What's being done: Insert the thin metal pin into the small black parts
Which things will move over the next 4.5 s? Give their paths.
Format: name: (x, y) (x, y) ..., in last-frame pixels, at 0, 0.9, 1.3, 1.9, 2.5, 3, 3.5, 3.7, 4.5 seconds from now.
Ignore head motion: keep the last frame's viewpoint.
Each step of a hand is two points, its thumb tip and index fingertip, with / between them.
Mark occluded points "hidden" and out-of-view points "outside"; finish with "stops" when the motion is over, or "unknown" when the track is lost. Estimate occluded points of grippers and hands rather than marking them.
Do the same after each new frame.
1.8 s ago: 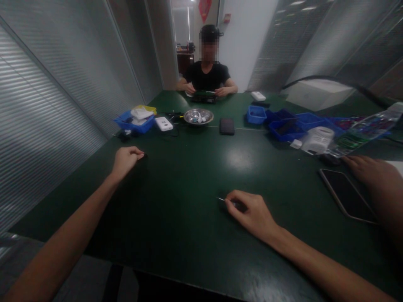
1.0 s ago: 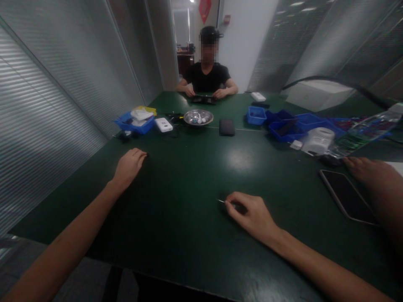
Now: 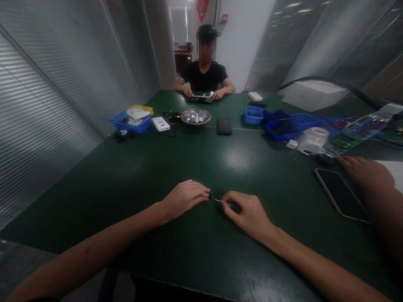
small black part: (208, 196) (205, 198) (200, 199) (143, 159) stops
left hand: (206, 200)/(210, 199) (208, 205)/(215, 191) (198, 205)/(210, 193) (141, 162)/(143, 149) (134, 156)/(131, 154) (134, 155)/(134, 152) (136, 157)/(135, 152) (139, 158)/(139, 154) (143, 161)/(143, 158)
right hand: (224, 203)/(223, 206) (216, 204)/(216, 207) (223, 203)/(221, 206) (223, 203)/(220, 205) (222, 204)/(220, 206) stops

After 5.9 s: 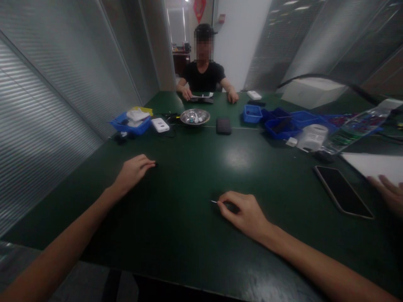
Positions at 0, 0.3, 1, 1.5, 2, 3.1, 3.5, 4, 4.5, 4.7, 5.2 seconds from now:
small black part: (155, 164) (203, 193) (206, 199) (206, 200) (196, 187) (127, 155) stops
left hand: (153, 166)/(157, 165) (199, 195)/(200, 194) (206, 204)/(210, 200) (208, 208)/(212, 204) (192, 190)/(194, 189) (119, 156)/(119, 153) (125, 155)/(123, 150) (128, 155)/(126, 152) stops

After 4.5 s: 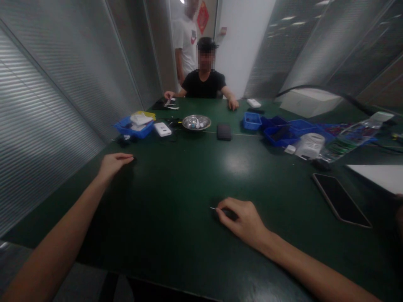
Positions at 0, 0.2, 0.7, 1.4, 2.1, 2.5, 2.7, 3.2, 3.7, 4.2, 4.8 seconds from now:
small black part: (133, 159) (133, 159) (134, 159) (134, 158) (135, 160) (134, 159) (135, 160) (145, 161) (203, 203) stops
left hand: (134, 159)/(130, 156) (133, 159)/(130, 156) (131, 158)/(131, 157) (135, 160)/(135, 157) (136, 163)/(135, 158) (135, 162)/(134, 158) (135, 162)/(134, 158) (145, 165)/(146, 161) (207, 211)/(210, 206) (205, 211)/(209, 208) (205, 213)/(211, 210)

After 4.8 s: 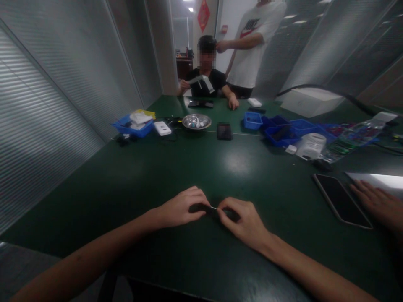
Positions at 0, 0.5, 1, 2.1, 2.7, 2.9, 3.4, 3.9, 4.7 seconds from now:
small black part: (205, 208) (145, 160) (131, 160) stops
left hand: (206, 216)/(212, 212) (143, 163)/(147, 159) (122, 162)/(121, 154) (118, 155)/(118, 151) (123, 158)/(121, 153) (128, 160)/(127, 156) (131, 160)/(129, 157) stops

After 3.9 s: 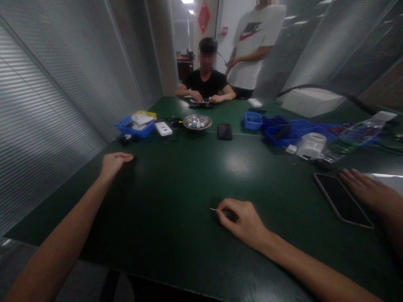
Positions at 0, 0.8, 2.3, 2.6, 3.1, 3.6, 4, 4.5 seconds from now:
small black part: (134, 158) (134, 158) (203, 202) (202, 204) (148, 163) (130, 160) stops
left hand: (132, 158)/(130, 156) (133, 159)/(132, 157) (206, 208)/(209, 204) (201, 208)/(208, 205) (145, 164)/(149, 161) (123, 165)/(118, 166) (124, 159)/(122, 156) (129, 160)/(128, 157)
right hand: (220, 213)/(219, 216) (220, 212)/(218, 214) (213, 207)/(212, 212) (217, 205)/(215, 208) (219, 207)/(217, 210) stops

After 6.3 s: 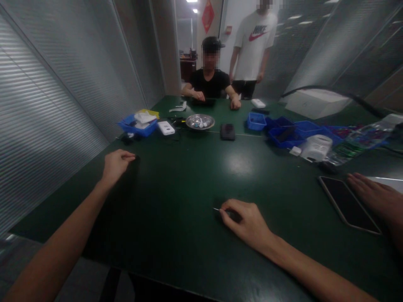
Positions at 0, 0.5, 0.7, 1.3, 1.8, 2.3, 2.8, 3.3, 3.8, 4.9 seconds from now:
thin metal pin: (217, 210) (217, 210) (218, 210) (223, 205) (227, 204) (227, 207) (220, 207) (225, 204) stops
small black part: (137, 158) (137, 157) (139, 158) (215, 201) (217, 204) (216, 205) (216, 206) (193, 207) (137, 155) (133, 156)
left hand: (134, 157)/(135, 156) (134, 158)/(136, 158) (138, 159)/(138, 158) (220, 207)/(222, 204) (217, 210)/(226, 199) (217, 211)/(226, 199) (219, 213)/(226, 201) (187, 208)/(200, 202) (138, 157)/(137, 152) (130, 155)/(128, 151)
right hand: (223, 212)/(222, 215) (224, 213)/(222, 215) (225, 213)/(223, 215) (229, 208)/(228, 211) (233, 207)/(233, 212) (233, 209)/(233, 215) (227, 208)/(226, 214) stops

